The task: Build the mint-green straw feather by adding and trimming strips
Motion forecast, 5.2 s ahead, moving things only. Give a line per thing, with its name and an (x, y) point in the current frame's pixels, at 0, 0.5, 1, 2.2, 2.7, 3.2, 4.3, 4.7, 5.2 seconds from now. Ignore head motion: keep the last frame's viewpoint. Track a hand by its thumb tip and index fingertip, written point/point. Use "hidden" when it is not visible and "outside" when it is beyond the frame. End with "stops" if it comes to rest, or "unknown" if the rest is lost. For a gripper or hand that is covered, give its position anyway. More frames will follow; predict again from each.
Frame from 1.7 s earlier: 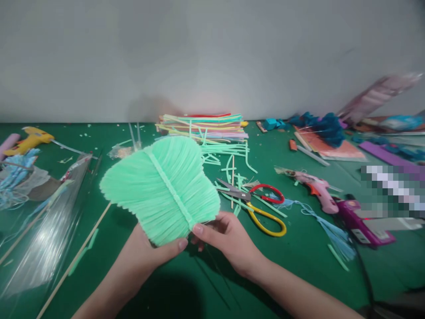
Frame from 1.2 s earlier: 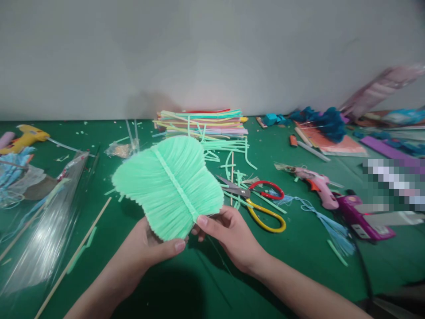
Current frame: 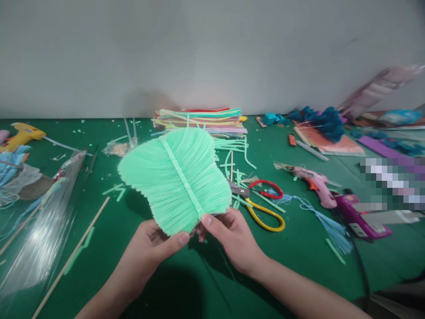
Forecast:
mint-green pipe-cleaner feather: (178, 178) (181, 172) (186, 173) (154, 190) (162, 199) (179, 288) (200, 271) (198, 272) (193, 280)
left hand: (194, 230)/(195, 225) (193, 229)/(192, 230) (194, 233)/(193, 223) (156, 200)/(147, 183) (158, 203)/(158, 188) unknown
right hand: (200, 214)/(199, 228) (200, 216)/(197, 231) (202, 216)/(200, 232) (205, 224)/(206, 225) (213, 223)/(206, 212) (218, 220)/(220, 227) (212, 219)/(209, 223) (211, 222)/(211, 226) (215, 240)/(215, 242)

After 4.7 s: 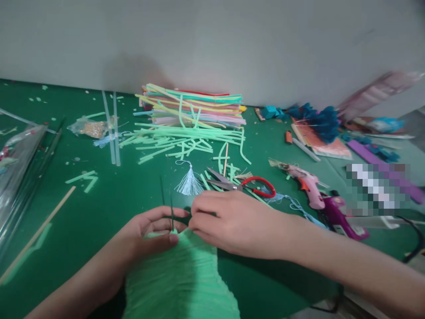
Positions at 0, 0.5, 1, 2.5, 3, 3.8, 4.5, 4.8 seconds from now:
mint-green pipe-cleaner feather: (178, 285) (171, 294) (172, 300) (179, 293) (182, 283) (183, 270) (176, 287) (174, 289)
pink hot glue gun: (305, 181) (305, 181) (305, 181) (305, 181) (305, 181) (308, 179) (263, 188) (244, 204)
left hand: (185, 230)/(186, 210) (189, 245)/(188, 214) (187, 240)/(183, 210) (187, 243)/(182, 227) (192, 248)/(188, 245) (189, 248)/(188, 246) (188, 247)/(187, 243) (186, 247)/(187, 241)
right hand: (198, 224)/(197, 228) (201, 245)/(201, 247) (190, 244)/(202, 247) (199, 223)/(200, 235) (197, 232)/(197, 241) (301, 185)/(315, 192) (259, 200)/(272, 196) (244, 215)/(257, 221)

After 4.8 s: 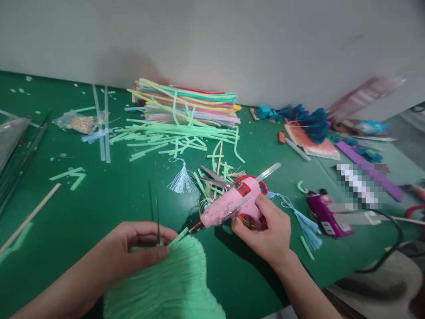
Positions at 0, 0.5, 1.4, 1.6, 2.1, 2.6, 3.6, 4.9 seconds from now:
mint-green pipe-cleaner feather: (163, 288) (162, 293) (160, 293) stops
pink hot glue gun: (236, 202) (228, 207) (230, 206) (230, 205) (229, 206) (230, 205) (230, 204) (275, 177)
left hand: (176, 245)/(178, 240) (176, 247)/(180, 236) (178, 247)/(180, 238) (178, 247)/(180, 238) (177, 248)/(180, 238) (177, 249)/(180, 239) (176, 249)/(179, 239) (176, 251)/(176, 249)
right hand: (236, 213)/(248, 218) (232, 214)/(240, 218) (234, 213)/(238, 213) (234, 213)/(239, 215) (233, 214)/(238, 216) (237, 211)/(241, 209) (237, 210)/(240, 206) (187, 231)/(183, 232)

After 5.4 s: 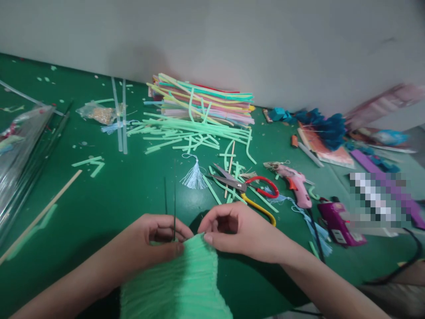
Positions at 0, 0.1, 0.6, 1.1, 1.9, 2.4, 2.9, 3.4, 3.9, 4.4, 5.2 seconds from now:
mint-green pipe-cleaner feather: (175, 285) (175, 285) (174, 287) (170, 293) (170, 291) (171, 295) (171, 299) (171, 300) (171, 304) (171, 303) (189, 292)
left hand: (192, 244)/(193, 244) (191, 245)/(193, 245) (192, 243)/(193, 244) (190, 250)/(191, 250) (189, 251)/(191, 253) (189, 259)/(193, 260) (190, 269)/(190, 266) (191, 266)/(187, 271) (191, 271)/(187, 270) (190, 272)/(188, 270) (176, 245)/(169, 237)
right hand: (202, 240)/(200, 237) (201, 243)/(200, 238) (206, 236)/(202, 239) (206, 248)/(200, 250) (198, 252)/(197, 247) (202, 260)/(199, 256) (205, 265)/(196, 258) (203, 267)/(199, 262) (200, 268)/(195, 260) (205, 263)/(202, 262) (217, 235)/(215, 231)

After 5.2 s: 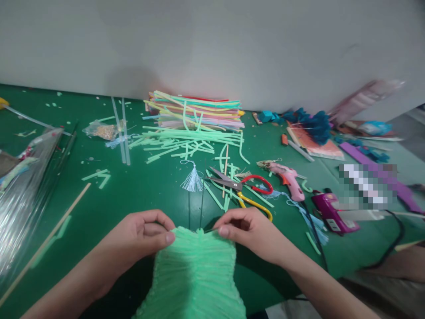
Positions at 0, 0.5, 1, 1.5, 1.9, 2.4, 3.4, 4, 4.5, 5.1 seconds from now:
left hand: (180, 242)/(173, 236) (182, 232)/(181, 231) (182, 236)/(184, 231) (187, 238)/(185, 236) (184, 236)/(181, 238) (183, 226)/(181, 237) (183, 224)/(177, 244) (188, 229)/(183, 239) (186, 232)/(182, 244) (185, 235)/(179, 245)
right hand: (216, 230)/(214, 228) (190, 234)/(183, 229) (192, 237)/(187, 234) (177, 229)/(184, 227) (212, 208)/(207, 205) (197, 258)/(195, 241) (195, 254)/(190, 245) (197, 239)/(196, 220) (196, 236)/(194, 239) (207, 235)/(207, 218)

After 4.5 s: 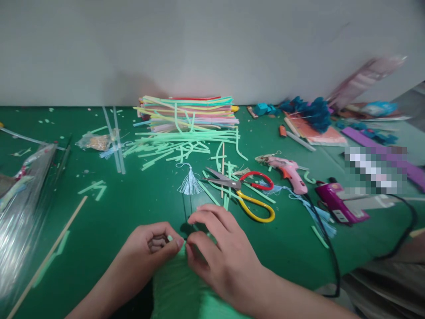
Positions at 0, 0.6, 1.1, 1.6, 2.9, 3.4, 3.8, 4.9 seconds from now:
mint-green pipe-cleaner feather: (186, 291) (192, 289) (196, 295) (196, 300) (194, 221) (150, 183) (147, 178) (154, 177)
left hand: (183, 238)/(181, 250) (183, 241)/(178, 252) (186, 258)/(188, 265) (182, 262)/(184, 272) (105, 197)/(113, 187) (133, 202)/(144, 176) (131, 205)/(131, 178) (151, 207)/(138, 181)
right hand: (193, 242)/(192, 245) (204, 240)/(203, 223) (196, 255)/(193, 254) (195, 259)/(191, 258) (216, 185)/(215, 184) (178, 223)/(155, 230) (171, 240)/(174, 227) (161, 243)/(160, 238)

